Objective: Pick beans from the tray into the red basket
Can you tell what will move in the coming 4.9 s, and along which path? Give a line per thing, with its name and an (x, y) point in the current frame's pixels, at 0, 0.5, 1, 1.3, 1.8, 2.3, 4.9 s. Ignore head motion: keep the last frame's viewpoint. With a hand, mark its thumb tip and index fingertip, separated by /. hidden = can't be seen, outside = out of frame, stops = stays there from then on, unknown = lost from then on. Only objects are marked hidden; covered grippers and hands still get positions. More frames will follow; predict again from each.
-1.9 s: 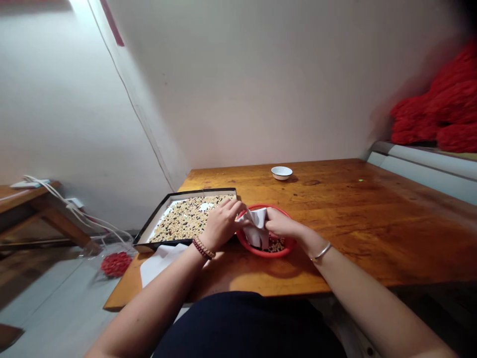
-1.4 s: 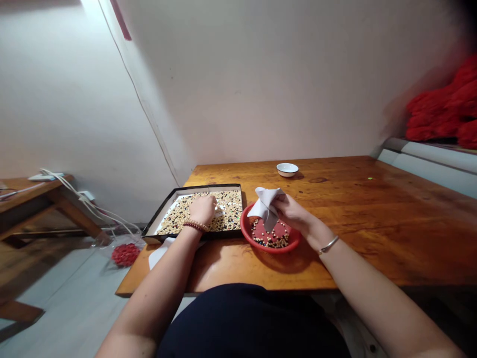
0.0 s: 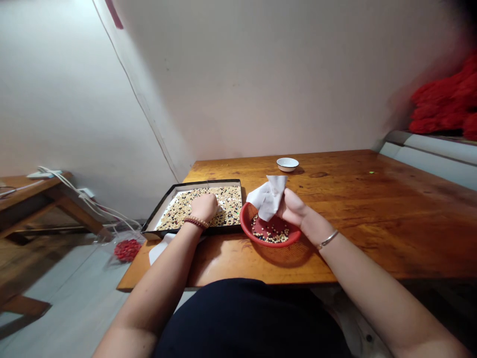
white paper tissue: (268, 197) (267, 199) (261, 211) (261, 210) (258, 205) (261, 203) (259, 215)
left hand: (218, 207)/(215, 209) (228, 190)/(229, 191) (255, 208)/(251, 211) (253, 208)/(251, 208) (245, 200)/(243, 196) (222, 204)/(221, 206) (255, 208)/(250, 207)
right hand: (268, 184)/(269, 192) (267, 189)/(266, 194) (256, 208)/(256, 207) (255, 216)/(254, 214) (257, 211)/(255, 207) (262, 205)/(257, 198) (262, 218)/(254, 214)

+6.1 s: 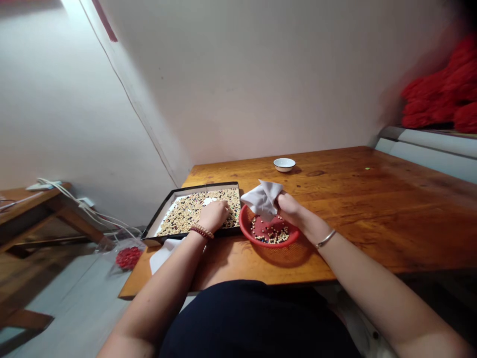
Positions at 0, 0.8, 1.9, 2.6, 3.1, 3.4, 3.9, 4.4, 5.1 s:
white paper tissue: (263, 198) (264, 199) (263, 198) (267, 196) (261, 200) (257, 218) (255, 215) (266, 195) (265, 196)
left hand: (227, 210)/(227, 213) (227, 200)/(228, 204) (233, 212)/(232, 209) (233, 215)/(234, 217) (252, 210)/(255, 210) (253, 209)/(249, 213) (240, 203)/(236, 206) (228, 209)/(226, 212) (230, 213)/(227, 216)
right hand: (261, 192)/(260, 195) (262, 190)/(262, 196) (263, 195)/(260, 192) (264, 181)/(260, 190) (257, 199)/(255, 202) unknown

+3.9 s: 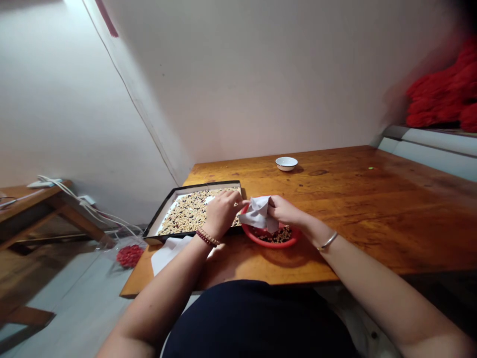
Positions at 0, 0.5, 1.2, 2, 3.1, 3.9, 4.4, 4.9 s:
white paper tissue: (258, 214) (269, 193) (268, 195) (266, 197) (267, 198) (270, 194) (264, 208) (261, 211)
left hand: (242, 201)/(238, 204) (230, 207)/(228, 210) (232, 212)/(228, 214) (241, 196)/(241, 197) (231, 210)/(228, 212) (230, 209)/(230, 213) (256, 208)/(256, 209) (249, 205)/(250, 206)
right hand: (256, 209)/(254, 211) (269, 185)/(266, 188) (269, 187)/(268, 191) (266, 189)/(267, 194) (264, 198)/(260, 190) (271, 182)/(268, 187) (258, 202)/(255, 203) (258, 215)/(254, 215)

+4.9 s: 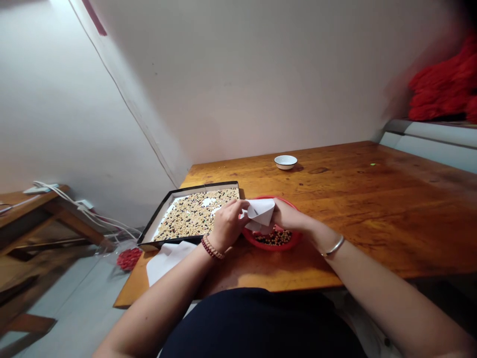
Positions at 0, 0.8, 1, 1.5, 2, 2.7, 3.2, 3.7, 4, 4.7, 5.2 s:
white paper tissue: (259, 214) (280, 189) (276, 191) (272, 194) (271, 196) (265, 206) (261, 215) (259, 220) (258, 219) (261, 207) (262, 203)
left hand: (247, 209)/(248, 209) (219, 209)/(223, 209) (220, 208)/(225, 208) (222, 210)/(227, 212) (224, 210)/(227, 212) (253, 212)/(253, 214) (252, 212)/(250, 219) (255, 214)/(248, 213) (251, 212)/(245, 209) (216, 212)/(217, 213) (219, 213)/(218, 213)
right hand: (256, 218)/(253, 218) (277, 170)/(266, 181) (279, 169)/(265, 183) (272, 175)/(258, 187) (274, 176)/(263, 186) (263, 198)/(262, 204) (254, 210)/(256, 214) (255, 220)/(252, 217) (260, 221)/(254, 220) (263, 203)/(257, 197) (265, 195)/(259, 195)

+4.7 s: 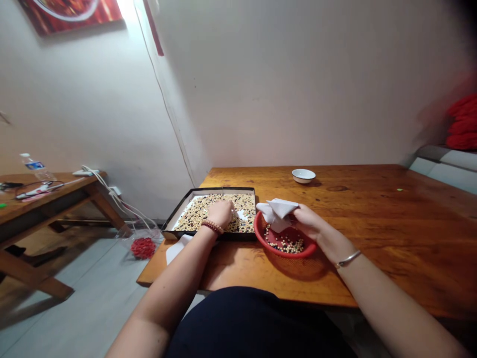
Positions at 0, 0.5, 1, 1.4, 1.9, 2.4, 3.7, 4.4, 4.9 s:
white paper tissue: (277, 213) (278, 209) (278, 211) (279, 210) (275, 218) (268, 227) (283, 204) (281, 205) (274, 219)
left hand: (232, 211)/(233, 213) (235, 213)/(234, 214) (230, 213)/(230, 216) (230, 212)/(232, 213) (270, 218)/(270, 221) (271, 218)/(263, 213) (249, 216)/(248, 218) (247, 212)/(246, 216) (268, 214)/(265, 218)
right hand: (279, 210)/(273, 203) (282, 202)/(275, 201) (283, 201)/(277, 202) (289, 198)/(276, 200) (273, 211)/(264, 210) (272, 226)/(264, 225) (286, 193)/(278, 196) (285, 192)/(275, 198) (271, 212)/(270, 215)

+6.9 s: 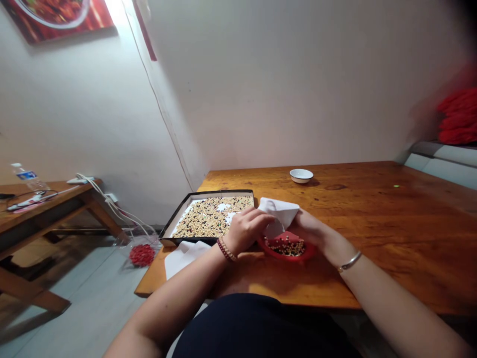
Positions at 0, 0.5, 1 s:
white paper tissue: (277, 215) (271, 226) (268, 230)
left hand: (267, 217)/(270, 219) (263, 217)/(259, 223) (262, 215)/(259, 223)
right hand: (277, 206)/(273, 209) (266, 227)/(262, 227) (268, 233)/(265, 235)

